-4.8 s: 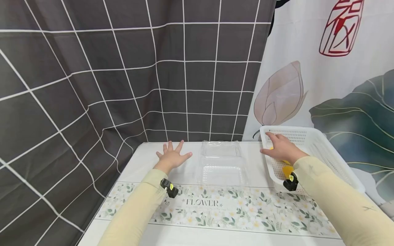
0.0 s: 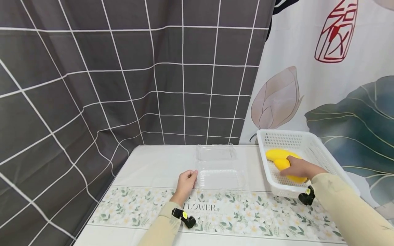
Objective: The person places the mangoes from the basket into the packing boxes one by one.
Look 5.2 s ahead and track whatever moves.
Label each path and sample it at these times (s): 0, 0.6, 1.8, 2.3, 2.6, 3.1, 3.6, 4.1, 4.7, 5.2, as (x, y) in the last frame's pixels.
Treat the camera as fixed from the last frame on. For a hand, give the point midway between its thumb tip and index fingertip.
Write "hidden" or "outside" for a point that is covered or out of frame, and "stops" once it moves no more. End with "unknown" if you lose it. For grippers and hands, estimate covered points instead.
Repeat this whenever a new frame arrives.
small orange-yellow mango: hidden (277, 156) (257, 153) (245, 155) (236, 159) (224, 167) (214, 174) (211, 177) stops

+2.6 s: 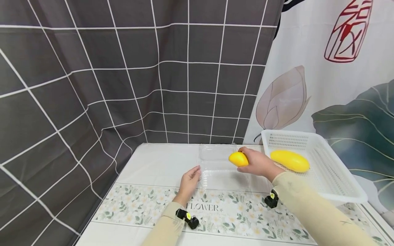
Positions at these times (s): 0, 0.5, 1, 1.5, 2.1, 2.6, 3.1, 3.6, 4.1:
small orange-yellow mango: (240, 160) (227, 168) (218, 174) (215, 178) (214, 176) (212, 176) (212, 176) (212, 174) (214, 173)
right hand: (241, 162) (228, 170) (219, 177) (215, 181) (214, 177) (212, 176) (211, 176) (212, 173) (229, 153)

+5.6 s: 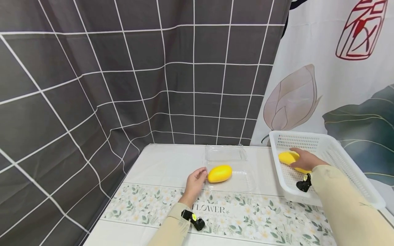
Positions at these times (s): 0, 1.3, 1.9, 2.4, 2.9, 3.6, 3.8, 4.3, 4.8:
large yellow mango: (297, 162) (295, 169) hidden hidden (302, 159) (287, 150) (282, 149) (265, 149) (252, 157)

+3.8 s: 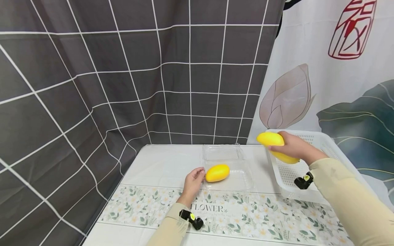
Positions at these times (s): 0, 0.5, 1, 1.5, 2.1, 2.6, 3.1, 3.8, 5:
large yellow mango: (278, 147) (262, 148) (249, 156) (237, 166) (229, 174) (229, 179) (230, 181) stops
right hand: (276, 142) (260, 143) (247, 152) (237, 163) (229, 173) (227, 178) (231, 180) (233, 184) (253, 169)

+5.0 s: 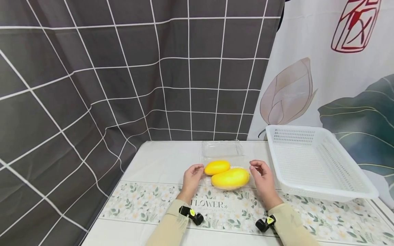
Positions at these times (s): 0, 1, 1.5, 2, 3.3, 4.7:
left hand: (206, 168) (205, 159) (205, 158) (204, 157) (200, 153) (198, 139)
right hand: (253, 166) (247, 157) (247, 157) (247, 157) (250, 154) (251, 137)

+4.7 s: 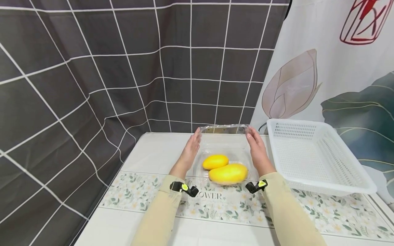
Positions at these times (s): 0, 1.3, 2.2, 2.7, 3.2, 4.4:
small orange-yellow mango: (215, 162) (215, 162) (215, 162) (215, 162) (216, 155) (215, 146)
large yellow mango: (228, 174) (228, 174) (228, 174) (229, 174) (227, 166) (226, 156)
clear plastic clamshell box: (224, 161) (226, 167) (226, 168) (225, 167) (225, 159) (223, 150)
left hand: (199, 132) (205, 161) (206, 169) unknown
right hand: (252, 131) (254, 161) (251, 171) (251, 170) (249, 162) (248, 161)

